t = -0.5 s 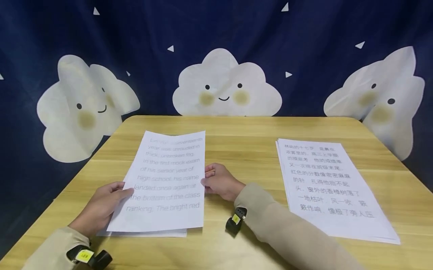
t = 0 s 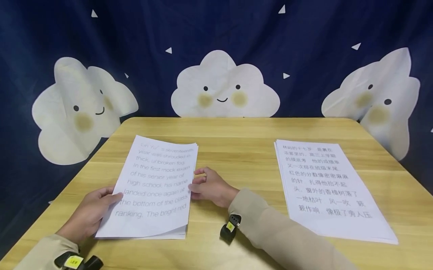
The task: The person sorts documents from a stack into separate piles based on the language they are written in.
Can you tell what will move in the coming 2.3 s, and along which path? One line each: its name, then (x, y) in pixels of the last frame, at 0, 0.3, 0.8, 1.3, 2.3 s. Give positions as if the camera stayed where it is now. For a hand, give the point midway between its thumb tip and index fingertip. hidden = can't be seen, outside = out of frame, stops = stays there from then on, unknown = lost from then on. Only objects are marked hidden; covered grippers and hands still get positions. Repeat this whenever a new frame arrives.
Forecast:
left hand: (119, 193) (115, 194) (113, 196) (109, 191) unknown
right hand: (188, 182) (181, 188) (182, 190) (185, 189) unknown

